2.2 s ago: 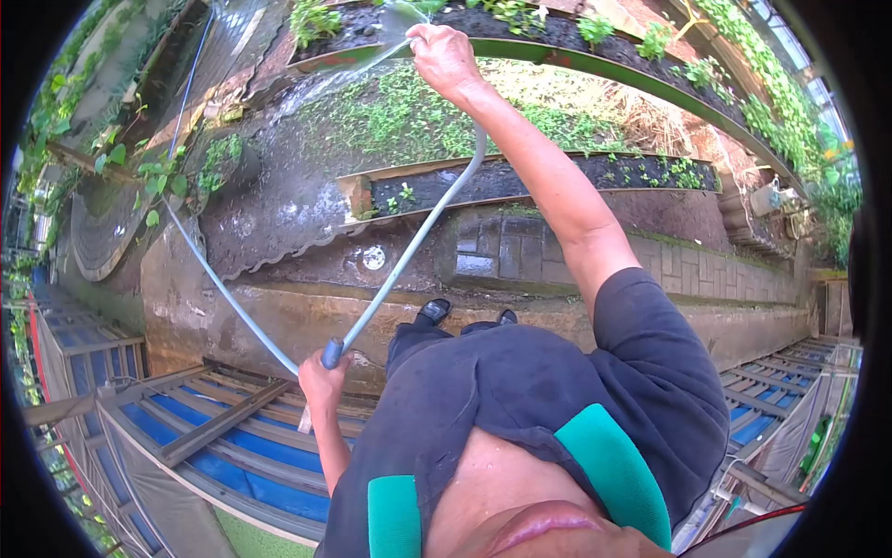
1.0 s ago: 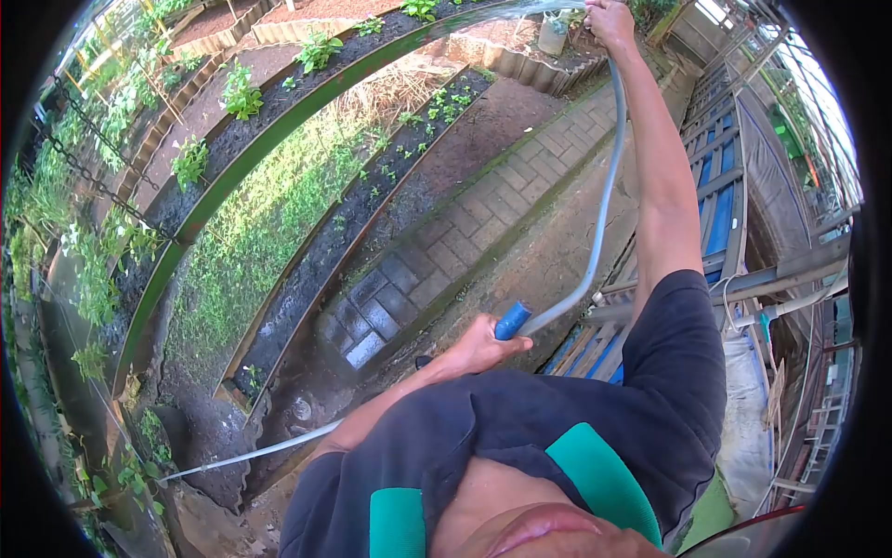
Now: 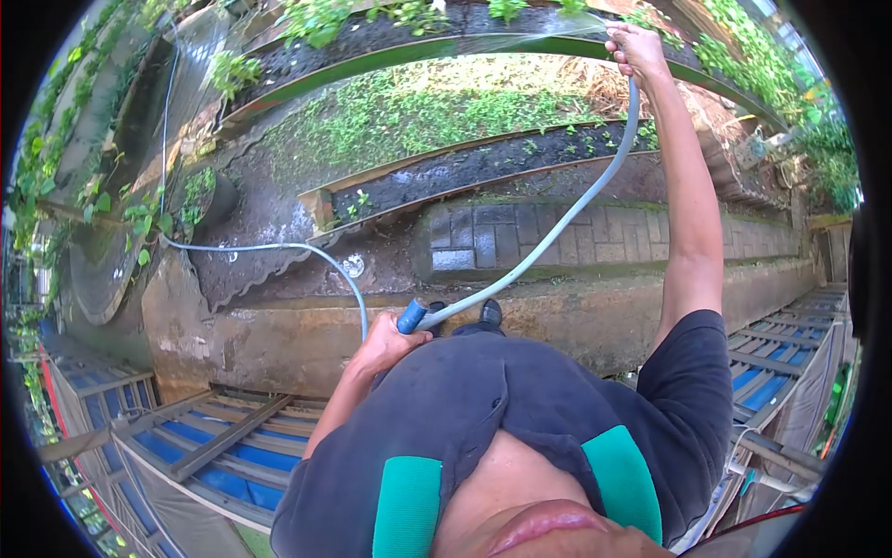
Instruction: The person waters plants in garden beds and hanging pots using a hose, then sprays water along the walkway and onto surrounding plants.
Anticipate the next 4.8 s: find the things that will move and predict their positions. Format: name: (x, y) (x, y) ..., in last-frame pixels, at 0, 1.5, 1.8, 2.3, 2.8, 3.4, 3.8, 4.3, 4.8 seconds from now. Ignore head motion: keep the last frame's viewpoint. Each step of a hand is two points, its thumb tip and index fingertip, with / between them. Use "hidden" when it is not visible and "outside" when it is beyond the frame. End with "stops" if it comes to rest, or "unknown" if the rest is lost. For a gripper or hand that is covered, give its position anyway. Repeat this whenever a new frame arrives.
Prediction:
light blue garden hose with blue fitting: (544, 246) (599, 287) (553, 284) (469, 313) (450, 317) (453, 323) (449, 300) (445, 284) (442, 291)
left hand: (429, 336)/(417, 340) (458, 337)/(452, 330) (441, 344)/(430, 340) (395, 370)/(384, 370) (377, 357)/(370, 350) (389, 346)/(380, 341) (377, 320)/(366, 319) (349, 298)/(341, 292) (346, 303)/(338, 294)
right hand: (609, 29)/(604, 25) (775, 186)/(770, 182) (613, 149)/(609, 144) (423, 162)/(418, 164) (416, 171)/(411, 173) (502, 167)/(500, 162) (544, 161)/(542, 156) (574, 165)/(572, 158) (575, 163)/(574, 156)

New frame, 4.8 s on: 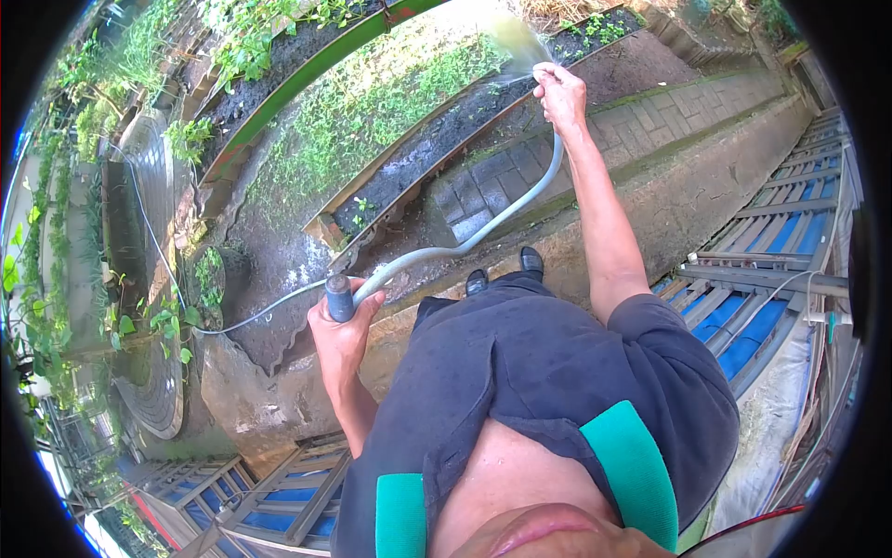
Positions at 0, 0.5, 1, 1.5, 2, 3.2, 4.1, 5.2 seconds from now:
light blue garden hose with blue fitting: (470, 243) (472, 241) (529, 214) (594, 226) (555, 248) (549, 222) (460, 239) (397, 320)
left hand: (380, 294)/(369, 288) (382, 298)/(371, 293) (447, 294)/(432, 292) (533, 277)/(517, 275) (504, 320)/(487, 318) (484, 313)/(471, 311) (394, 349)/(385, 346) (383, 400)/(373, 403)
right hand: (538, 73)/(534, 67) (541, 68)/(536, 63) (592, 54)/(585, 50) (584, 78)/(577, 76) (494, 100)/(488, 100) (550, 51)/(545, 51) (465, 29)/(465, 34) (293, 174)/(292, 177)

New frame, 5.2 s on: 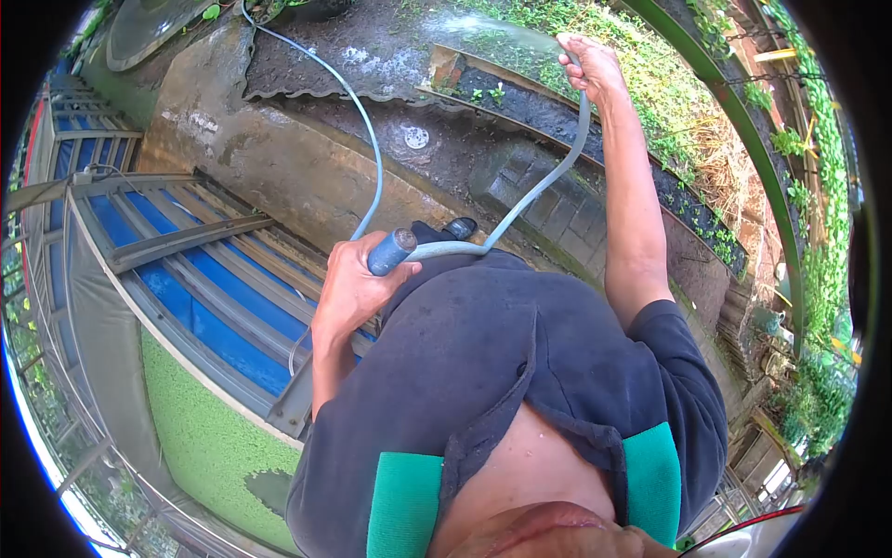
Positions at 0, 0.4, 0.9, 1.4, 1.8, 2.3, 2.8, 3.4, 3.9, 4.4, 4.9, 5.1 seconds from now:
light blue garden hose with blue fitting: (502, 227) (497, 228) (519, 224) (531, 226) (525, 221) (533, 226) (567, 252) (610, 296) (634, 332) (639, 343) (629, 324) (631, 317)
left hand: (414, 269)/(398, 259) (416, 274)/(397, 267) (443, 257)/(431, 241) (464, 249)/(446, 238) (457, 251)/(445, 233) (457, 251)/(444, 233) (479, 242)/(467, 226) (537, 258)/(527, 236) (580, 295)/(581, 280) (601, 316)/(602, 301) (591, 309)/(582, 291) (576, 302)/(574, 287)
right hand: (566, 39)/(557, 38) (548, 44)/(542, 42) (566, 64)/(561, 61) (602, 79)/(598, 76) (565, 68)/(558, 66) (560, 81)/(555, 82) (678, 182)/(676, 177) (717, 296)/(716, 292) (731, 317)/(729, 311) (724, 289)/(721, 284) (688, 226)/(682, 222) (674, 206)/(663, 203)

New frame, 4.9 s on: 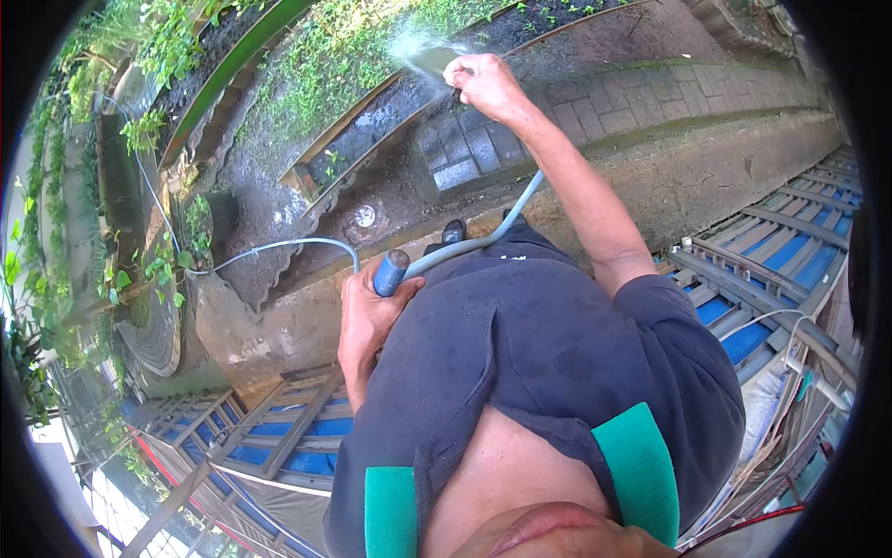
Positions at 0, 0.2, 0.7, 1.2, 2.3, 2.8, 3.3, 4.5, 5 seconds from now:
light blue garden hose with blue fitting: (502, 229) (495, 222) (530, 201) (667, 140) (610, 143) (408, 287) (322, 360) (472, 222) (397, 307)
left hand: (419, 283)/(401, 276) (406, 289)/(392, 283) (403, 277)/(390, 272) (460, 236)/(438, 227) (415, 317)/(398, 310) (331, 401)/(316, 393) (330, 450)/(320, 447) (380, 345)/(375, 348) (353, 424)/(358, 425)
right hand: (453, 76)/(446, 82) (405, 100)/(400, 111) (635, 51)/(625, 47) unknown

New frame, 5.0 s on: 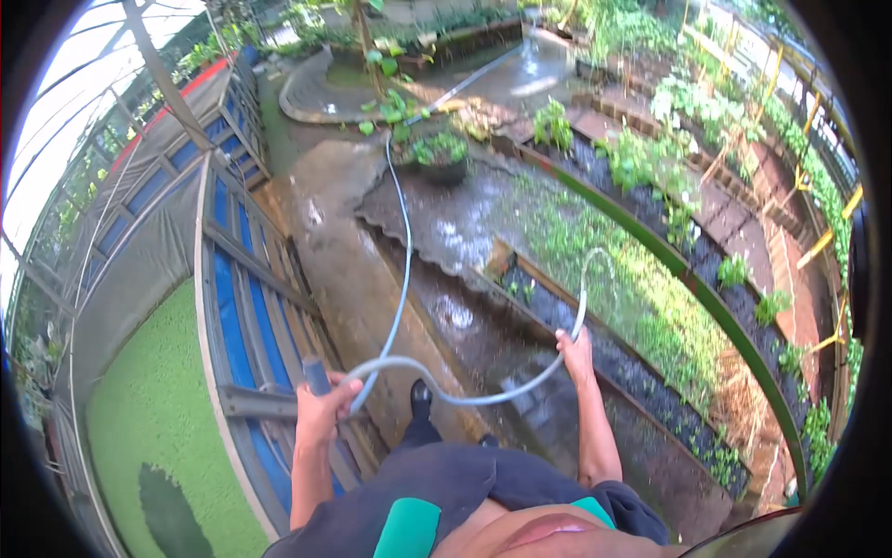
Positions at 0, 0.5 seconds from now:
light blue garden hose with blue fitting: (460, 400) (382, 291)
left hand: (359, 384)/(351, 385) (266, 313)/(267, 312)
right hand: (558, 334)/(569, 330) (442, 199)/(448, 179)

